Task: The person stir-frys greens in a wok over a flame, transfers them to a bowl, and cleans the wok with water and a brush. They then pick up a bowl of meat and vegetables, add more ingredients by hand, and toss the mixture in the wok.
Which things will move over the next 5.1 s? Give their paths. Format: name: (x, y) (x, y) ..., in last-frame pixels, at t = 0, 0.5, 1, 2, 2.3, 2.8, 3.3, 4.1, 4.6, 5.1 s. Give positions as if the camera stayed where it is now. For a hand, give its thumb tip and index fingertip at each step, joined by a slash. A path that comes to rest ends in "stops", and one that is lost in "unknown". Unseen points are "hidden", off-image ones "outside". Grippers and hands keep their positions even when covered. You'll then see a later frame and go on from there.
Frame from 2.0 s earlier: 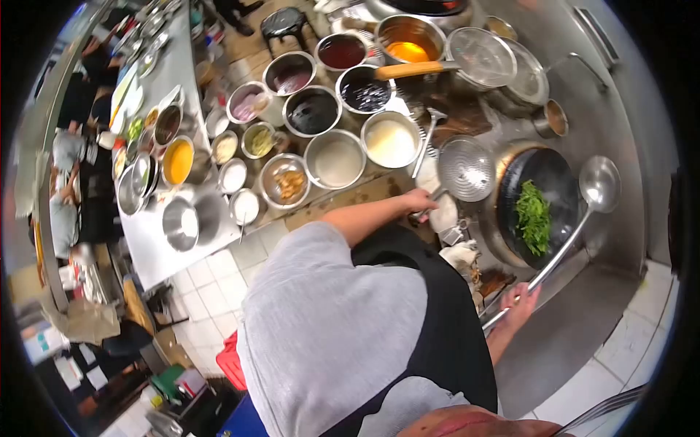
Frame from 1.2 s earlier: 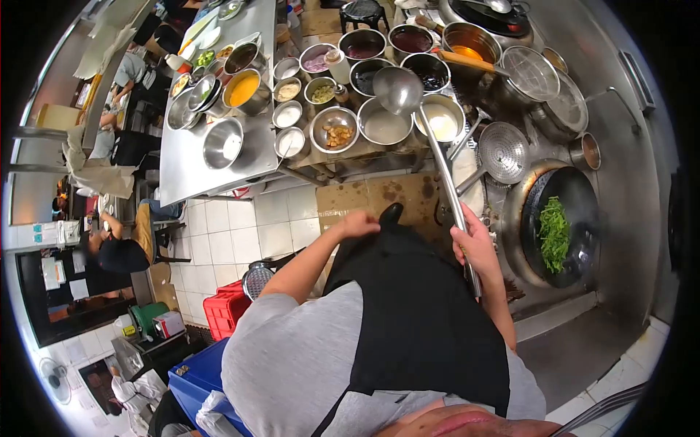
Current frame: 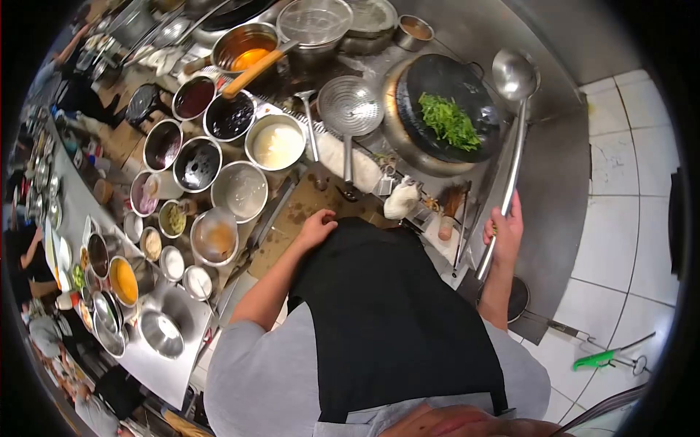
long-handled steel ladle: (517, 142) (504, 167) (466, 94) (155, 243) (152, 237) (152, 244) (152, 257) (256, 76) (352, 50) (499, 159)
small metal seasoning spoon: (206, 298) (206, 298) (206, 298) (148, 261) (150, 260) (154, 271) (172, 296) hidden hidden hidden
left hand: (336, 224)/(333, 215) (348, 236)/(343, 227) (230, 302)/(226, 303) (148, 267)/(150, 263) (149, 269)/(152, 262) (152, 277)/(153, 269) (162, 296)/(161, 289) (198, 291)/(176, 279) (237, 279)/(233, 259) (337, 246)/(338, 225)
right hand: (498, 209)/(513, 189) (488, 214)/(501, 202) (486, 167)/(468, 145) (214, 284)/(204, 254) (208, 280)/(201, 249) (204, 282)/(196, 253) (213, 287)/(202, 265) (268, 100)/(270, 96) (378, 101)/(377, 110) (483, 198)/(489, 182)

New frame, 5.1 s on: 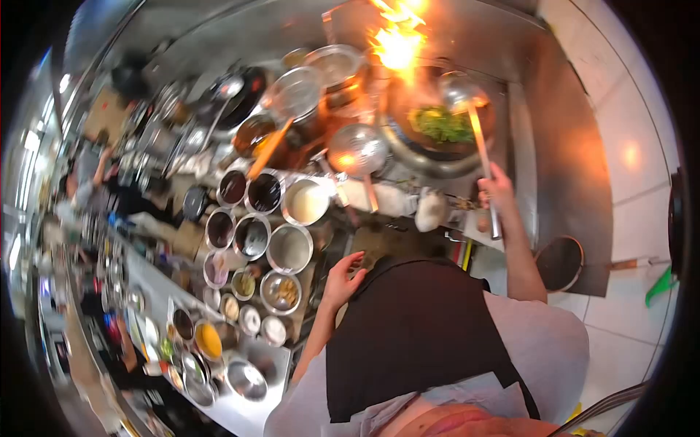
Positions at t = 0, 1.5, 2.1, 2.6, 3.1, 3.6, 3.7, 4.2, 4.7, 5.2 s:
long-handled steel ladle: (478, 137) (454, 146) (463, 151) (470, 153) (470, 146) (471, 155) (470, 156) (476, 166) (465, 134) (461, 143)
leafy greens: (441, 125) (436, 118) (440, 127) (451, 115) (449, 107) (442, 107) (439, 128) (443, 110) (434, 108) (423, 110)
left hand: (364, 271)/(361, 253) (426, 194)/(431, 179) (445, 161)/(442, 154) (444, 167)/(435, 169) (443, 180)/(433, 180) (447, 176)/(436, 176) (449, 159)/(439, 160) (443, 161)/(437, 155) (402, 208)/(399, 201) (396, 216)/(393, 207)
right hand: (479, 180)/(481, 162) (473, 190)/(471, 164) (479, 202)/(478, 174) (486, 197)/(486, 170) (485, 203)/(483, 180) (489, 209)/(487, 182) (487, 210)/(484, 184) (507, 236)/(506, 208) (468, 168)/(472, 155) (482, 163)/(476, 163)

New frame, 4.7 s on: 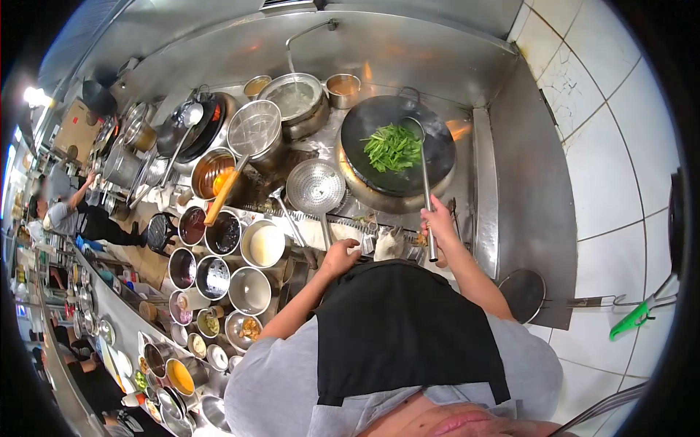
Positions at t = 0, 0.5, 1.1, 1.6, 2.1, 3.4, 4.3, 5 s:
long-handled steel ladle: (424, 175) (419, 186) (404, 180) (422, 192) (431, 195) (431, 188) (408, 184) (431, 200)
black wok: (398, 146) (398, 146) (398, 146) (400, 147) (398, 157) (397, 163) (398, 148) (400, 155)
leafy greens: (393, 149) (381, 152) (377, 160) (402, 162) (407, 140) (406, 143) (399, 140) (406, 141)
left hand: (358, 252)/(356, 244) (353, 260)/(350, 250) (374, 232)/(373, 222) (401, 198)/(396, 196) (399, 223)/(390, 223) (399, 224)/(388, 225) (393, 215)/(391, 203) (401, 219)/(391, 220)
right hand: (426, 211)/(431, 195) (440, 206)/(435, 205) (429, 227)/(424, 203) (439, 249)/(440, 226) (443, 251)/(445, 227) (447, 255)/(449, 228) (433, 229)/(427, 206) (447, 251)/(446, 226)

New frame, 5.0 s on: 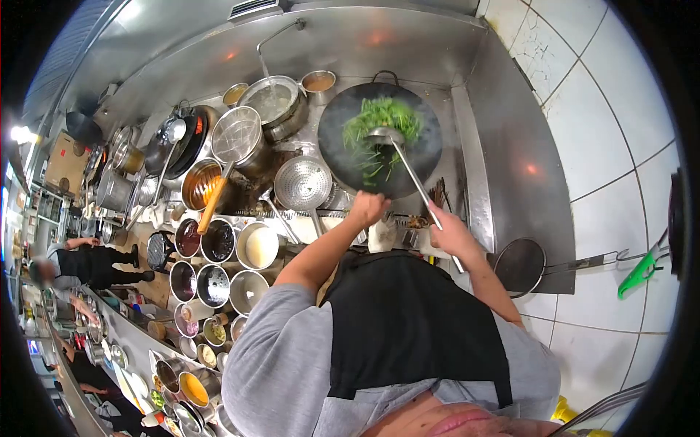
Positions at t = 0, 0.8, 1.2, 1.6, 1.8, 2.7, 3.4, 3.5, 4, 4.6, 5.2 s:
long-handled steel ladle: (413, 179) (410, 174) (413, 172) (404, 174) (411, 185) (414, 163) (414, 174) (421, 186) (420, 188) (414, 177) (418, 188)
black wok: (380, 140) (377, 143) (377, 142) (377, 132) (377, 132) (378, 133) (378, 146) (378, 165) (377, 148) (378, 154) (376, 135)
leafy greens: (383, 126) (378, 139) (380, 131) (377, 145) (376, 142) (376, 143) (382, 116) (386, 112) (384, 140) (382, 124) (374, 147)
left hand: (388, 204)/(380, 206) (391, 199)/(381, 202) (390, 199)/(380, 204) (384, 190)/(377, 184) (376, 211)/(381, 179) (380, 191)/(378, 180) (389, 212)/(379, 214) (392, 221)/(381, 222) (391, 200)/(381, 202) (392, 211)/(381, 211) (390, 189)/(380, 190)
right hand: (437, 228)/(433, 203) (432, 227)/(428, 204) (433, 222)/(430, 198) (429, 224)/(426, 199) (436, 229)/(432, 204) (423, 198)/(424, 176) (433, 225)/(432, 200) (442, 228)/(438, 202) (443, 231)/(438, 206) (433, 228)/(431, 205) (450, 249)/(444, 221)

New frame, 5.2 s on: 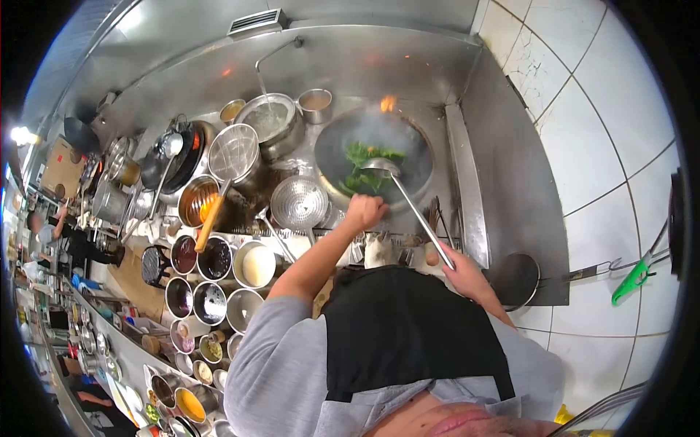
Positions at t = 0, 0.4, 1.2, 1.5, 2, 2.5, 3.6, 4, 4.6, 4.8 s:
long-handled steel ladle: (415, 209) (430, 182) (388, 194) (426, 224) (419, 206) (413, 205) (421, 191) (395, 196) (406, 214) (428, 224)
black wok: (373, 156) (373, 153) (374, 153) (374, 172) (377, 179) (375, 165) (374, 152) (374, 152) (374, 153) (373, 175)
leafy greens: (371, 168) (372, 158) (371, 157) (374, 169) (385, 135) (368, 175) (366, 159) (365, 160) (375, 150) (374, 166)
left hand: (387, 209)/(377, 210) (376, 229)/(378, 196) (380, 213)/(376, 198) (390, 211)/(380, 211) (392, 231)/(381, 233) (389, 214)/(379, 216) (377, 227)/(377, 194) (375, 230)/(377, 197) (383, 208)/(375, 203) (395, 215)/(382, 216)
right hand: (446, 267)/(440, 241) (431, 221)/(434, 201) (417, 235)/(407, 215) (462, 269)/(451, 241) (441, 250)/(434, 224) (435, 250)/(429, 225) (437, 233)/(434, 210) (419, 234)/(413, 211) (436, 253)/(428, 227) (468, 269)/(457, 242)

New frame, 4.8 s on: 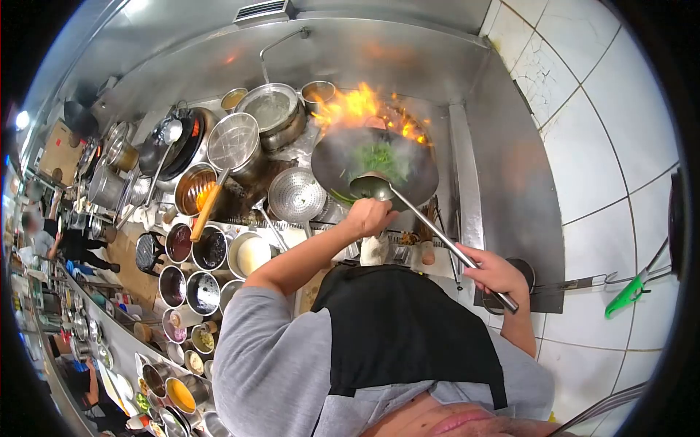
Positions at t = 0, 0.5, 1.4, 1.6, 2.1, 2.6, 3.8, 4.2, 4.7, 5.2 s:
long-handled steel ladle: (428, 224) (418, 207) (413, 201) (411, 185) (406, 204) (390, 191) (412, 192) (411, 189) (412, 193) (427, 182)
black wok: (374, 172) (376, 169) (377, 150) (376, 170) (376, 148) (376, 148) (376, 160) (377, 160) (376, 168) (375, 147)
leafy greens: (376, 163) (378, 139) (374, 168) (381, 157) (376, 160) (379, 151) (382, 158) (383, 156) (383, 140) (373, 152)
left hand: (394, 212)/(381, 213) (389, 223)/(379, 224) (388, 204)/(378, 205) (386, 228)/(377, 229) (373, 224)/(375, 193) (375, 215)/(375, 191) (388, 223)/(377, 225) (386, 223)/(376, 225) (384, 228)/(374, 230) (381, 242)/(371, 218)
right hand: (465, 272)/(456, 244) (438, 247)/(434, 222) (432, 242)/(428, 218) (431, 236)/(429, 210) (426, 244)/(422, 220) (415, 236)/(412, 214) (428, 239)/(427, 215) (427, 239)/(426, 216) (438, 251)/(436, 226) (436, 225)/(439, 203)

